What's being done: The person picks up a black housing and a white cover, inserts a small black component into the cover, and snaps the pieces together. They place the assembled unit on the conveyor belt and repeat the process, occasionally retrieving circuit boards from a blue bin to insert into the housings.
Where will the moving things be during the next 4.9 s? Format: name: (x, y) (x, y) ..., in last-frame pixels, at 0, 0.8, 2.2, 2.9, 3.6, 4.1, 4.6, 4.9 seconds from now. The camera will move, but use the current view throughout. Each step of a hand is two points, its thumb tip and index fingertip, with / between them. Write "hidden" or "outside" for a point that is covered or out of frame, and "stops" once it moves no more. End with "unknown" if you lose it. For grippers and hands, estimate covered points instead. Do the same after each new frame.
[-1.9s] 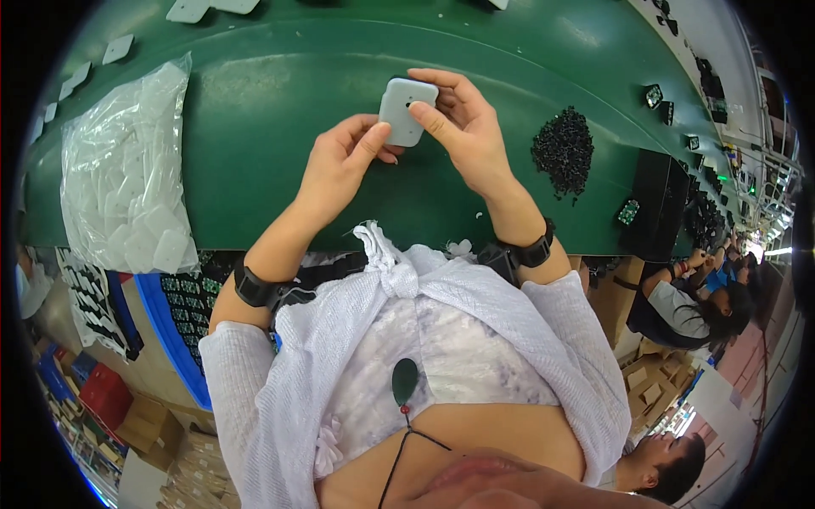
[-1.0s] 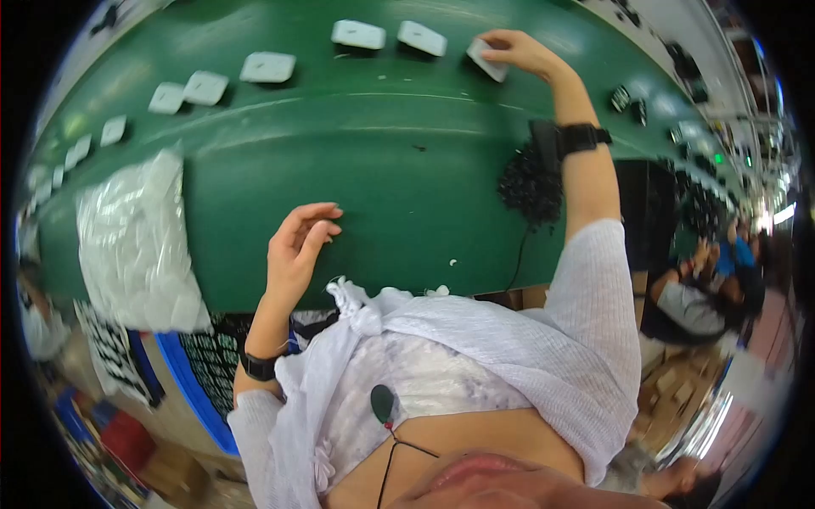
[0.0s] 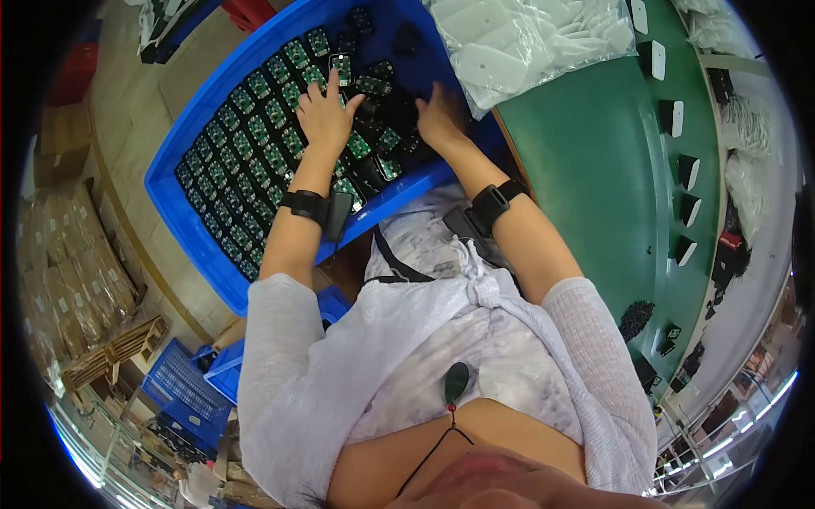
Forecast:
bunch of black housings with circuit boards: hidden (384, 95) (371, 99) (379, 94) (618, 97) (631, 354) (622, 349) (622, 353)
left hand: (359, 96)/(335, 71) (375, 103)/(351, 73) (370, 83)/(354, 84) (382, 82)/(358, 65) (590, 86)/(582, 23) (639, 362)/(648, 344) (623, 347)/(646, 337) (629, 341)/(659, 343)
right hand: (414, 98)/(435, 80) (398, 93)/(421, 86) (379, 100)/(404, 82) (385, 76)/(392, 74) (611, 150)/(658, 126) (645, 368)/(640, 359) (632, 369)/(629, 371) (626, 379)/(625, 376)

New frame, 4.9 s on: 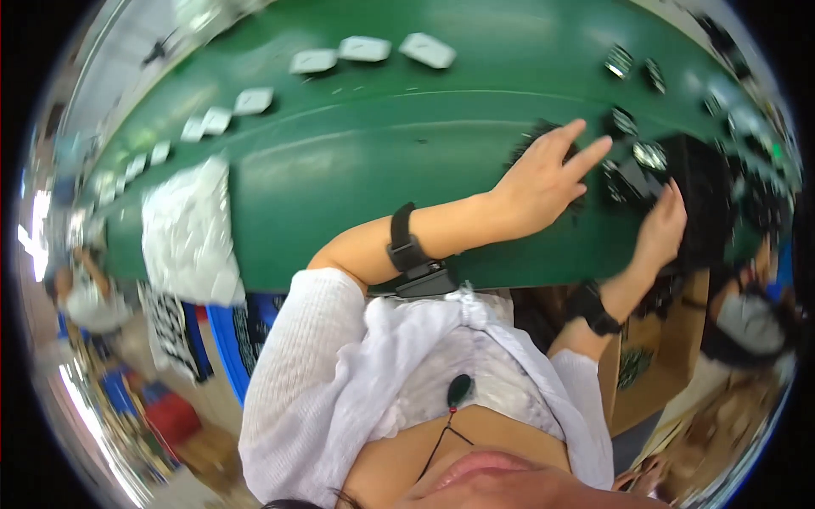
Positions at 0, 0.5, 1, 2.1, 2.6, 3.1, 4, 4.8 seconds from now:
bunch of black housings with circuit boards: (635, 165) (615, 155) stops
clear plastic bag of white covers: (191, 235) (190, 240) (188, 245) (204, 259) (198, 254) (218, 252) (192, 245) (192, 246)
left hand: (571, 184)/(592, 133) (209, 260)/(194, 254) (208, 275)/(202, 280) (285, 271)/(272, 267) (204, 284)/(185, 291) (173, 274)/(175, 281) (217, 257)/(200, 251) (216, 234)/(201, 225)
right hand: (666, 183)/(670, 177) (370, 151)/(341, 131) (222, 214)/(206, 219) (202, 237)/(187, 240) (209, 261)/(191, 250) (170, 192)/(168, 191) (224, 257)/(205, 245) (214, 236)/(194, 227)

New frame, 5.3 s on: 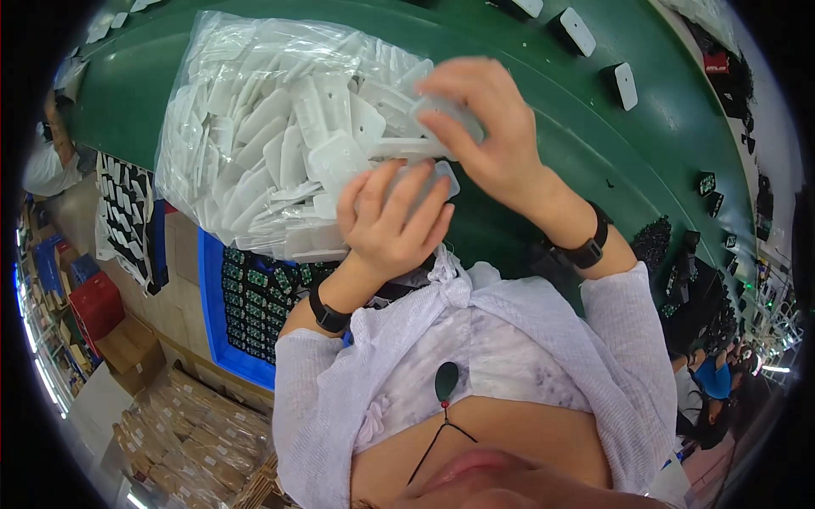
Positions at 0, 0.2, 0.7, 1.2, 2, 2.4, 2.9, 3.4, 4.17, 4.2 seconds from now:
clear plastic bag of white covers: (287, 134) (279, 131) (262, 121) (279, 120) stops
white plastic cover: hidden hidden hidden hidden (494, 138) (552, 163) (543, 215) (570, 206) (578, 228) (578, 227)
small black pin component: (609, 182) (609, 182) (609, 182) (609, 182) (609, 182) (609, 182) (609, 182) (605, 199) (588, 216) (585, 219)
left hand: (439, 198)/(434, 177) (436, 181)/(434, 163) (341, 109)/(287, 78) (397, 173)/(416, 148) (442, 153)/(477, 128) (479, 157)/(516, 124) (540, 219)/(543, 207) (559, 200)/(572, 176) (570, 218)/(576, 213) (569, 217)/(574, 213)
right hand: (417, 132)/(415, 98) (373, 88)/(389, 59) (385, 85)/(386, 60) (449, 164)/(445, 107) (497, 163)/(520, 138) (560, 180)/(574, 163) (597, 180)/(606, 172) (605, 200)/(607, 190) (588, 219)/(591, 215) (587, 218)/(589, 215)

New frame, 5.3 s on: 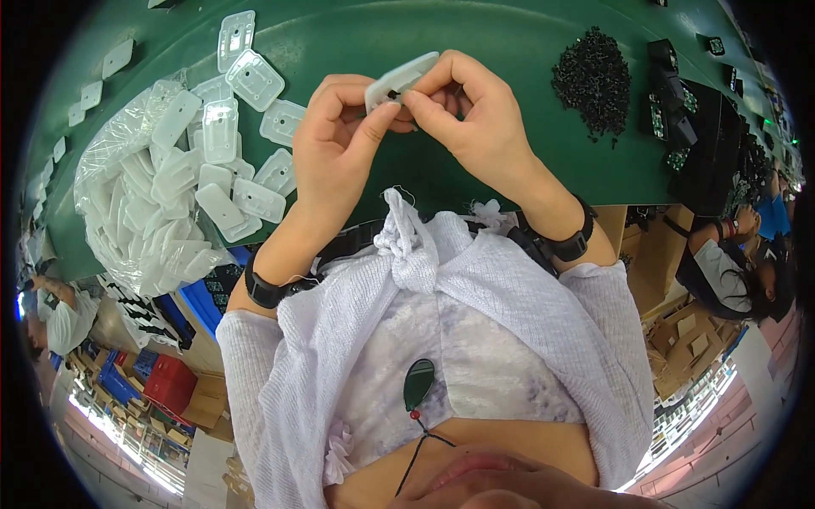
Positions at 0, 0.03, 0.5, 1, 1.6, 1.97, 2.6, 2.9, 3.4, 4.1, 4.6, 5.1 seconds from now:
white plastic cover: (401, 79) (402, 80) (420, 94) (372, 83) (414, 75) (392, 80) (391, 78) (390, 77) (389, 75) (395, 72) outside outside
small black pin component: (392, 94) (394, 95) (411, 100) (372, 74) hidden hidden hidden hidden hidden hidden hidden hidden
black housing: hidden hidden hidden hidden (495, 47) (428, 67) (404, 82) (406, 80) (384, 57) (424, 50) outside outside
left hand: (388, 104)/(387, 94) (390, 105)/(388, 95) (399, 103)/(398, 97) (356, 56)/(359, 50) (392, 95)/(411, 57) (362, 97)/(385, 49) (358, 118)/(380, 70) (383, 115)/(386, 65) (389, 72)/(376, 46) (383, 74)/(374, 67) (317, 26)/(297, 23) (245, 47)/(214, 42)
right hand: (408, 101)/(418, 99) (407, 102)/(417, 100) (419, 107)/(437, 84) outside (494, 61)/(504, 25) (452, 88)/(443, 50) (429, 99)/(396, 69) (433, 95)/(398, 65) (397, 60)/(383, 36) (393, 63)/(397, 21) outside outside

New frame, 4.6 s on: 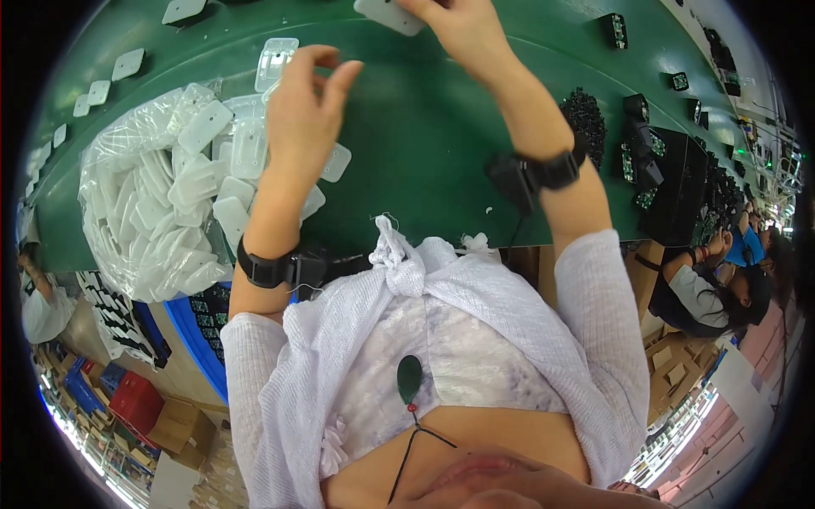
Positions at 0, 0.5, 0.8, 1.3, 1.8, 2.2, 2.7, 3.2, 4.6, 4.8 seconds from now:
white plastic cover: (390, 13) outside outside stops
black housing: (401, 33) outside outside stops
white plastic cover: (275, 64) (263, 71) (264, 62) (400, 119) (423, 125) (419, 106) (438, 144) (405, 127) (428, 141) (438, 130)
small black pin component: hidden hidden hidden hidden (465, 121) (430, 118) (453, 91) (410, 111) (409, 144) (425, 123)
left hand: (355, 69)/(334, 62) (275, 73)/(246, 60) (266, 67)/(241, 56) (377, 128)/(388, 109) (403, 138)/(415, 119) (406, 135)/(421, 115) (419, 142)/(417, 110) (384, 124)/(389, 123) (403, 144)/(408, 142) (399, 113)/(406, 115)
right hand: outside outside outside (569, 123)/(574, 119) (473, 128)/(470, 117) (437, 128)/(434, 108) (457, 101)/(464, 93) (425, 119)/(434, 110) (420, 150)/(437, 142) (444, 135)/(454, 117)

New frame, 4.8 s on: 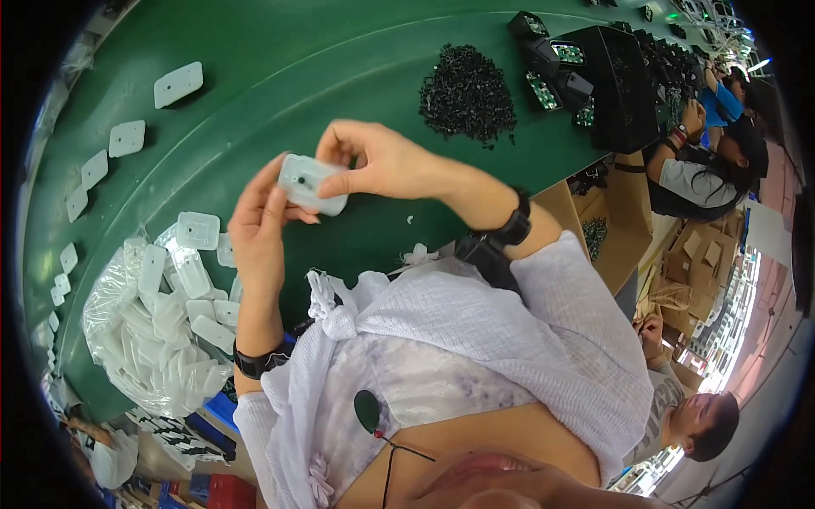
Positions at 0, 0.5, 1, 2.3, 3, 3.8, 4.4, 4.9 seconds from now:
white plastic cover: (312, 183) (294, 187) (305, 194) (306, 184) (302, 214) (253, 58) (241, 45) (241, 45)
small black pin component: (302, 181) (293, 182) (322, 181) hidden hidden hidden hidden hidden
black housing: hidden hidden (331, 133) (301, 153) (301, 179) (252, 41) (246, 61) (246, 61)
white plastic cover: (197, 230) (197, 230) (197, 230) (197, 230) (197, 230) (197, 230) (200, 229) (233, 213)
left hand: (276, 185)/(286, 181) (288, 182)/(267, 164) (299, 207)/(293, 162) (295, 184)/(285, 170) (305, 204)/(299, 177) (184, 229)/(162, 220) (190, 226)/(171, 222) (217, 218)/(201, 203)
right hand: (320, 184)/(326, 158) outside (359, 142)/(346, 111) (310, 165)/(291, 138) (311, 196)/(294, 166) (253, 49)/(245, 34) outside (455, 67)/(459, 56)

